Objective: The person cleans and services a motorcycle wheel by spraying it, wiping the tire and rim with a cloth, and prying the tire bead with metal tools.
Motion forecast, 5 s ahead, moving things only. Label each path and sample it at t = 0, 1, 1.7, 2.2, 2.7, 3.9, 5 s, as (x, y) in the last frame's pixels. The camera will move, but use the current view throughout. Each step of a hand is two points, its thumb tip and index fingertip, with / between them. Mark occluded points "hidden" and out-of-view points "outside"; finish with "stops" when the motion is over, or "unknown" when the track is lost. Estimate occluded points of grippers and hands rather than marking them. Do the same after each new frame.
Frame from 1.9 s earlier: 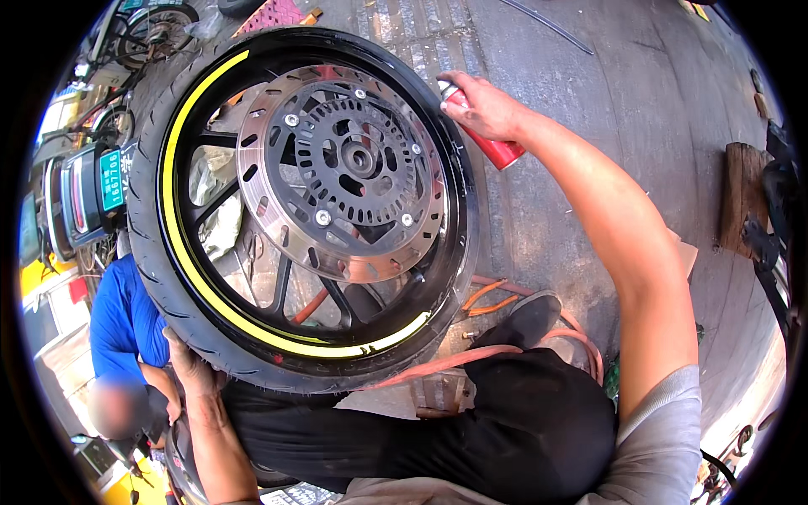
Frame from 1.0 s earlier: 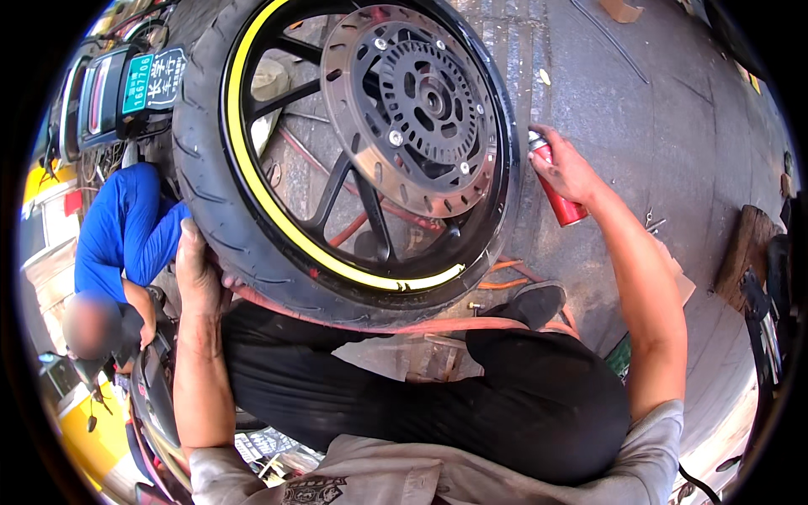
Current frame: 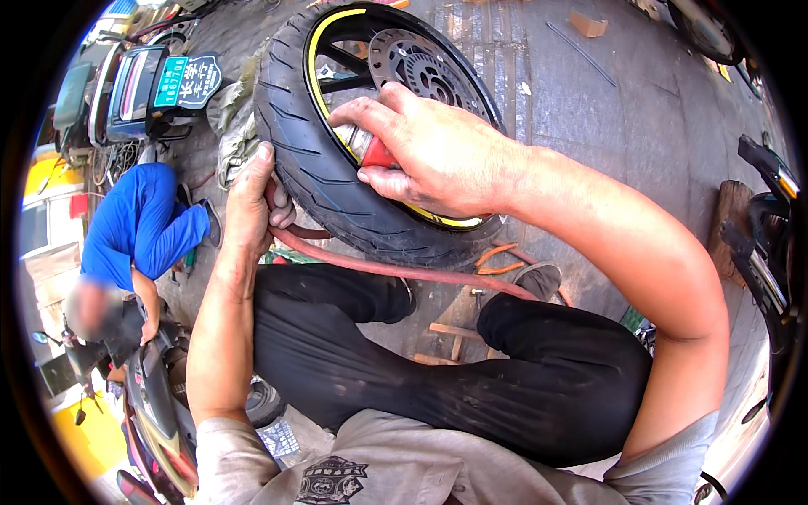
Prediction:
motorcycle wheel with yellow stripe: (379, 133) (390, 139) (384, 116) (435, 58) (448, 58) (496, 52) (431, 108)
red spray can: (385, 155) (543, 215) (585, 204) (604, 199) stops
red air hose: (379, 269) (394, 266) (366, 277) (364, 238) (363, 244) (391, 223) (403, 281)
left hand: (260, 144)/(287, 171) (257, 141)/(278, 177) (269, 124)/(289, 160) (371, 57)/(365, 79) (375, 97)/(394, 94) (401, 132)/(403, 132) outside/(374, 26)
right hand: (373, 177)/(348, 120) (540, 235)/(527, 181) (566, 178)/(586, 141) (443, 51)/(510, 26) (468, 27)/(517, 25) (585, 11)/(575, 22) (416, 20)/(460, 64)

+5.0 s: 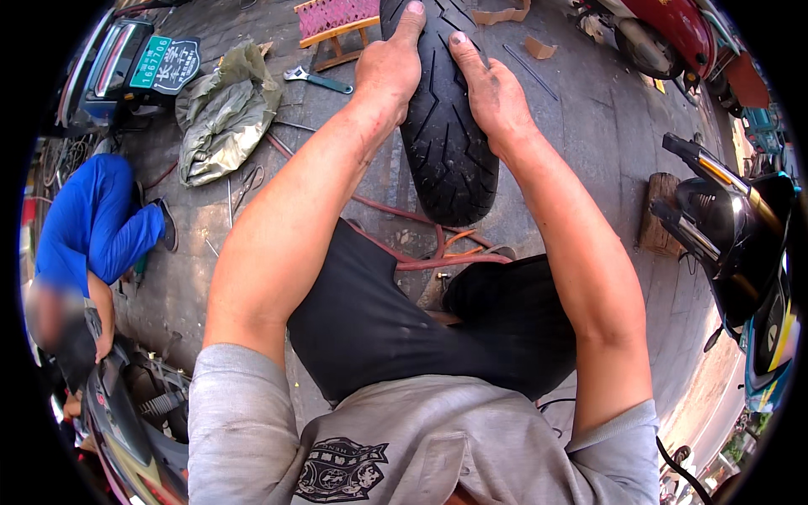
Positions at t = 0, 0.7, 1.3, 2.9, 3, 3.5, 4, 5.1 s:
motorcycle wheel with yellow stripe: (442, 107) (408, 95) (432, 95) (361, 169) (351, 160) (357, 163) (360, 165) (341, 120)
left hand: (409, 8)/(394, 37) (348, 19)/(366, 44) outside/(389, 13) (270, 210)/(294, 205) (253, 195)/(279, 190) (268, 210)/(292, 199) (266, 195)/(292, 189) (274, 60)/(264, 67)
right hand: (458, 42)/(463, 78) (387, 94)/(427, 98) (415, 119)/(440, 131) (422, 191)/(465, 189) (412, 189)/(455, 189) (415, 191)/(459, 187) (425, 196)/(463, 183) (438, 175)/(449, 177)

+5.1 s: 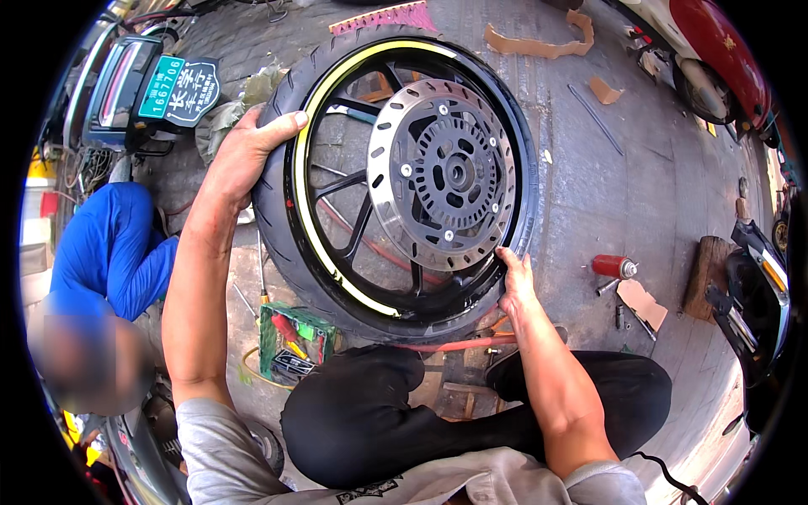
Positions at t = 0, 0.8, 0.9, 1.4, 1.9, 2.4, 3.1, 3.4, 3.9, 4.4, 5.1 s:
motorcycle wheel with yellow stripe: (395, 187) (512, 237) (519, 248) (571, 244) (596, 256) (576, 270) (585, 221) (592, 198) (594, 165) (585, 144) (592, 160)
red air hose: (448, 346) (448, 346) (448, 346) (448, 346) (448, 346) (448, 346) (448, 346) (435, 320) (417, 295) (423, 285) (326, 332)
left hand: (305, 112)/(293, 111) (462, 144)/(470, 160) (476, 143)/(488, 160) (570, 139)/(564, 178) (617, 208)/(560, 189) (585, 225)/(552, 229) (540, 202)/(508, 193) (424, 300)/(405, 282) (406, 247)/(412, 237) (418, 230)/(422, 242) (244, 299)/(279, 309)
right hand: (500, 250)/(509, 247) (524, 229)/(539, 222) (527, 252)/(542, 239) (629, 233)/(610, 230) (637, 289)/(602, 271) (619, 262)/(588, 262) (696, 185)/(651, 171) (706, 154)/(669, 143) (707, 95)/(681, 94) (696, 72)/(670, 69) (713, 133)/(685, 129)

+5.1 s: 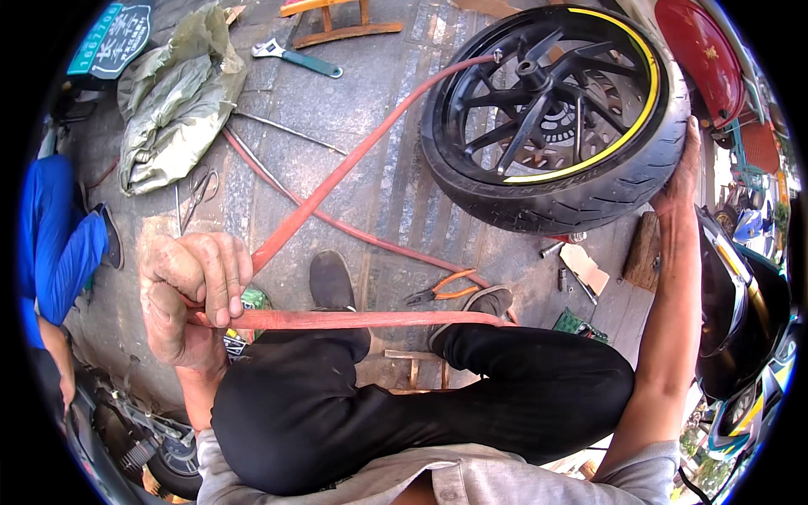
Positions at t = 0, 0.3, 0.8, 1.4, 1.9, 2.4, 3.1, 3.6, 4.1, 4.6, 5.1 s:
motorcycle wheel with yellow stripe: (555, 120) (552, 116) (516, 129) (542, 138) (550, 144) (553, 144) (554, 136) (546, 140) (554, 158) (553, 176) (533, 155)
red air hose: (259, 318) (356, 412) (434, 404) (481, 376) (475, 379) (467, 355) (492, 350) (472, 345) (507, 389) stops
left hand: (142, 288)/(194, 294) (289, 56)/(338, 227) (429, 89)/(423, 160) (530, 112)/(508, 172) (526, 124)/(507, 170) (520, 132)/(504, 161) (561, 164)/(529, 181) (515, 148)/(501, 161) (597, 180)/(503, 141) (574, 154)/(520, 149) (508, 107)/(485, 102)
right hand: (690, 119)/(659, 108) (656, 112)/(611, 101) (598, 150)/(551, 140) (626, 165)/(574, 142) (636, 169)/(575, 151) (635, 168)/(573, 153) (650, 132)/(579, 128) (644, 128)/(578, 140) (627, 176)/(564, 158) (607, 178)/(556, 182) (562, 182)/(526, 192)

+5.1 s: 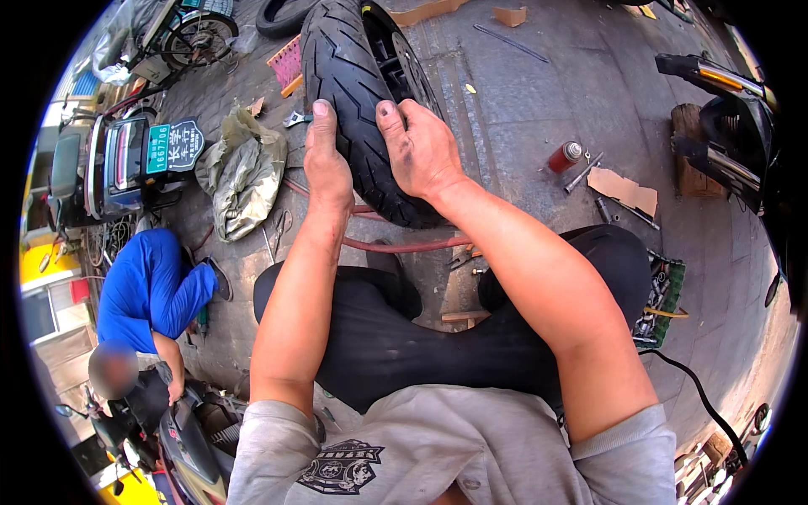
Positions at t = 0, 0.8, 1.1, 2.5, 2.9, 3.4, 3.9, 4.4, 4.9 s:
motorcycle wheel with yellow stripe: (372, 107) (330, 102) (339, 86) (346, 89) (358, 80) (392, 53) (392, 54) (388, 54) (383, 85)
adjustable wrench with green handle: (298, 119) (298, 119) (298, 119) (286, 29) outside outside outside (422, 6) (448, 27)
left hand: (319, 104)/(347, 100) (337, 51)/(293, 27) (317, 49)/(321, 30) (348, 92)/(344, 85) (282, 74)/(276, 70) (332, 17)/(321, 31) (333, 18)/(332, 28) (386, 54)/(334, 12) (377, 96)/(346, 21)
right hand: (380, 109)/(400, 127) (434, 125)/(436, 117) (308, 10)/(310, 6) (306, 49)/(322, 17) outside outside outside (488, 10)/(484, 54) (492, 15)/(473, 62)

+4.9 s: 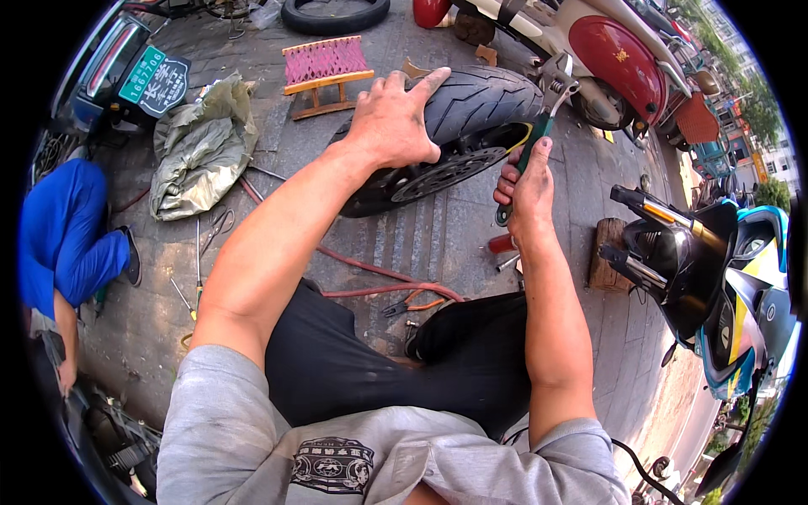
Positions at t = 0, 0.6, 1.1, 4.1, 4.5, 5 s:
motorcycle wheel with yellow stripe: (438, 141) (411, 137) (412, 129) (414, 138) (421, 145) (444, 159)
red air hose: (360, 292) (360, 292) (360, 292) (360, 292) (360, 292) (274, 286)
adjustable wrench with green handle: (535, 139) (738, 106) (744, 102) (621, 56) (498, 29) (554, 20)
left hand: (427, 147)/(442, 71) (401, 118)/(388, 47) (407, 106)/(394, 41) (420, 86)/(379, 58) (317, 142)/(318, 122) (278, 224)/(255, 214)
right hand: (551, 138)/(515, 160) (764, 112)/(744, 85) (728, 94)/(697, 82) (583, 60)/(568, 86) (487, 41)/(502, 39) (525, 38)/(526, 31)

